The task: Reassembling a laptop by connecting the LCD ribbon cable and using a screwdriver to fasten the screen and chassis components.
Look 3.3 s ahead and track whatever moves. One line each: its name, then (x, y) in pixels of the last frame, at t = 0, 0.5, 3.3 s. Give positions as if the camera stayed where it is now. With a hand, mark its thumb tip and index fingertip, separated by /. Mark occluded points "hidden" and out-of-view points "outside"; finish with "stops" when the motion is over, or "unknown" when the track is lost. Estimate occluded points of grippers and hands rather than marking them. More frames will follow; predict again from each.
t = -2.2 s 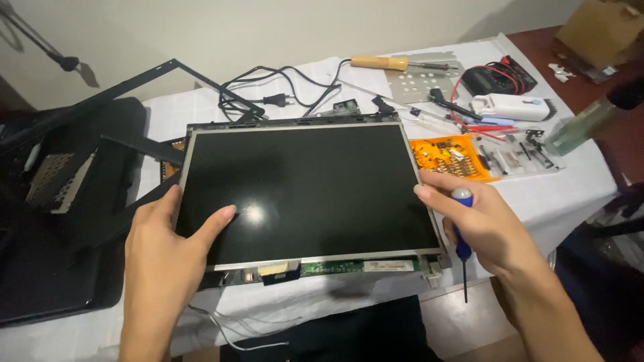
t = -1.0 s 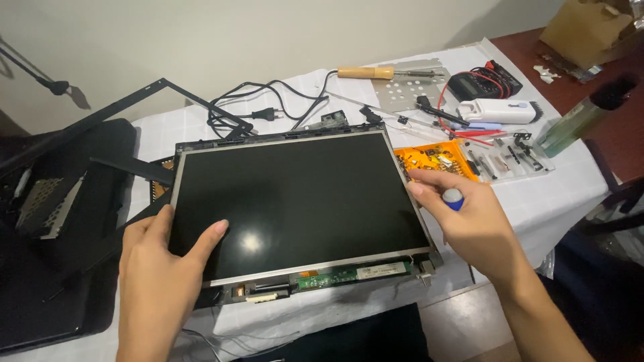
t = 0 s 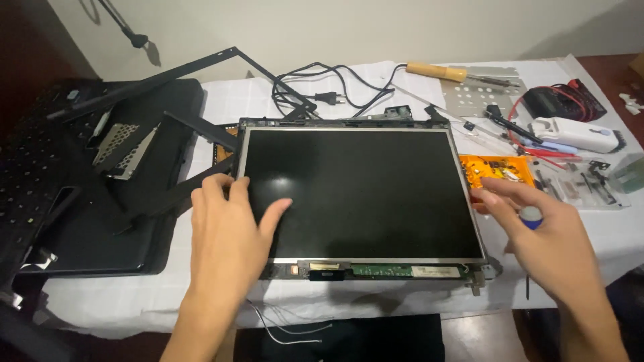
laptop LCD screen panel: (354, 196) (353, 196) (446, 186)
blue-handled screwdriver: (530, 223) (524, 265) (570, 209)
black plastic screen bezel: (181, 131) (181, 131) (108, 83)
left hand: (281, 200)/(243, 178) (235, 220)/(227, 196) (179, 120)/(174, 88)
right hand: (479, 191)/(477, 187) (471, 210)/(476, 233) (553, 215)/(554, 209)

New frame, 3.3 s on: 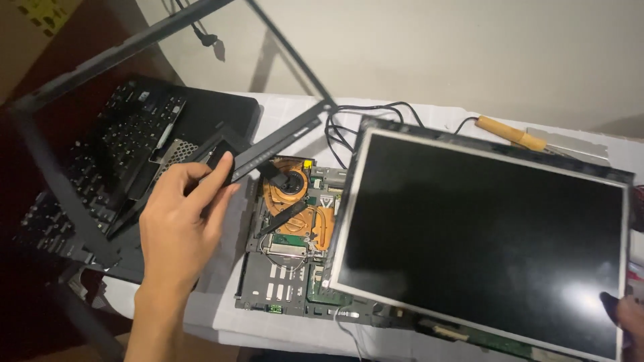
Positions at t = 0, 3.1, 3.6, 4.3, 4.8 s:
laptop LCD screen panel: (483, 236) (353, 237) (424, 225) (378, 237) (378, 237)
blue-handled screwdriver: (616, 310) (566, 338) (559, 322) (536, 272) (532, 270)
black plastic screen bezel: (171, 116) (243, 153) stops
left hand: (229, 182)/(230, 156) (234, 177)/(239, 165) unknown
right hand: (593, 308)/(598, 303) (533, 298)/(519, 286) (521, 293)/(509, 281) (528, 260)/(519, 269) (508, 262)/(509, 264)

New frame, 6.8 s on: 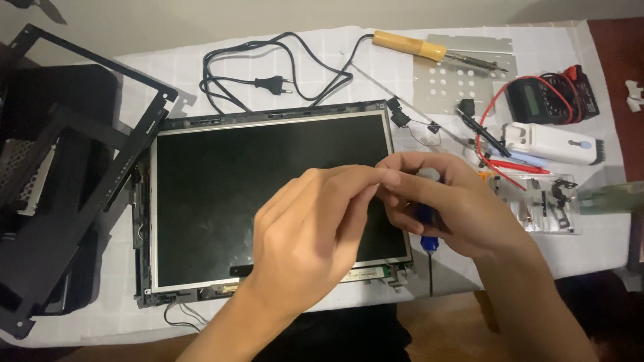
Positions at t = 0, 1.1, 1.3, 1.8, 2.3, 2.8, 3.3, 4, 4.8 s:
blue-handled screwdriver: (429, 229) (476, 193) (461, 191) (482, 202) (444, 205) (428, 204) (528, 187) (517, 214) (502, 249)
left hand: (366, 182)/(382, 176) (396, 170)/(396, 162) (384, 182)/(383, 173) (373, 198)/(374, 172) (371, 199)/(377, 167) (372, 199)/(377, 167) (372, 200)/(378, 167) (373, 201)/(377, 168) (435, 250)/(439, 236)
right hand: (384, 174)/(390, 202) (437, 174)/(433, 189) (430, 177)/(423, 188) (448, 188)/(438, 195) (429, 190)/(420, 193) (419, 193)/(415, 194) (472, 172)/(465, 175) (426, 210)/(432, 219) (443, 240)/(442, 251)

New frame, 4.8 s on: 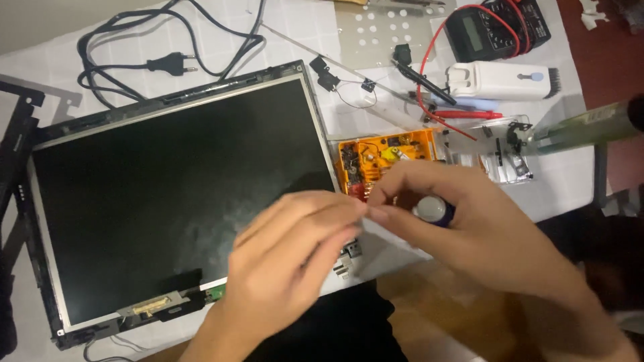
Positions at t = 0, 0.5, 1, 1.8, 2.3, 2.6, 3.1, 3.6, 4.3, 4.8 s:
blue-handled screwdriver: (436, 212) (426, 269) (409, 272) (431, 284) (422, 262) (441, 271) (419, 256) (418, 283) (415, 281) (426, 262)
left hand: (354, 229)/(357, 211) (358, 231)/(362, 224) (354, 292)/(353, 277) (373, 267)/(376, 259) (328, 236)/(339, 226) (328, 252)/(332, 245) (353, 258)/(350, 253) (357, 249)/(365, 250) (345, 257)/(363, 254) (336, 257)/(352, 255)
right hand: (369, 213)/(372, 226) (371, 222)/(361, 236) (355, 257)/(353, 250) (376, 253)/(367, 264) (365, 221)/(359, 244) (388, 230)/(383, 241) (366, 243)/(367, 257) (372, 241)/(361, 255) (368, 241)/(359, 257) (375, 242)/(369, 259)

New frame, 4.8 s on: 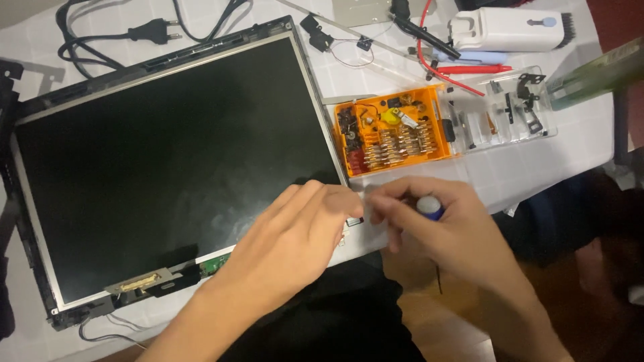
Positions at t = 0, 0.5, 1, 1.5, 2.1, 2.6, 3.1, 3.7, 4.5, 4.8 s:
blue-handled screwdriver: (432, 219) (443, 226) (477, 197) (389, 199) (402, 182) (402, 215) (380, 191) (402, 204) (390, 227) (411, 221)
left hand: (334, 218)/(351, 214) (364, 216)/(359, 227) (334, 224)/(351, 213) (362, 212)/(362, 204) (364, 216)/(356, 207) (361, 224)/(363, 219) (359, 221)/(359, 216) (360, 217)/(359, 212) (359, 222)/(366, 221) (342, 221)/(343, 231)
right hand: (376, 201)/(370, 220) (389, 182)/(389, 205) (532, 99)/(471, 149) (442, 34)/(391, 136) (436, 154)/(385, 159) (353, 251)/(418, 174) (341, 223)/(397, 171) (350, 236)/(409, 204) (429, 156)/(378, 229) (331, 193)/(398, 246)

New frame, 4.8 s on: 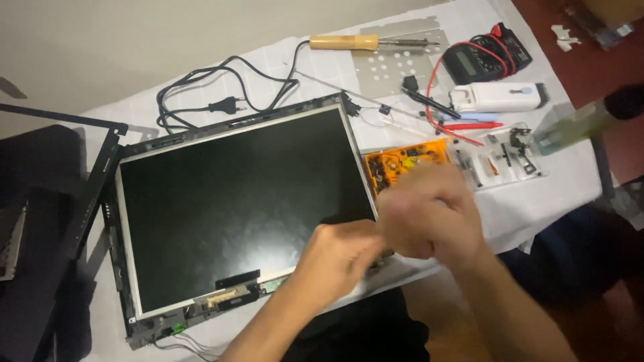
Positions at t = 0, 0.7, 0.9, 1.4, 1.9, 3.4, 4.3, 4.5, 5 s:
blue-handled screwdriver: (442, 228) (463, 228) (490, 163) (389, 179) (405, 104) (378, 114) (400, 108) (402, 106) (385, 87)
left hand: (379, 245)/(381, 254) (403, 252)/(408, 240) (395, 235)/(398, 226) (347, 195)/(348, 179) (333, 119)/(331, 96) (320, 85)/(325, 76) (304, 105)/(306, 115) (304, 105)/(310, 115) (327, 88)/(320, 91)
right hand: (389, 210)/(434, 249) (575, 175)/(517, 224) (451, 168)/(442, 169) (386, 177)/(377, 165) (365, 121)/(369, 133) (342, 84)/(352, 96) (353, 81)/(347, 101) (354, 81)/(350, 99) (349, 88)/(344, 100)

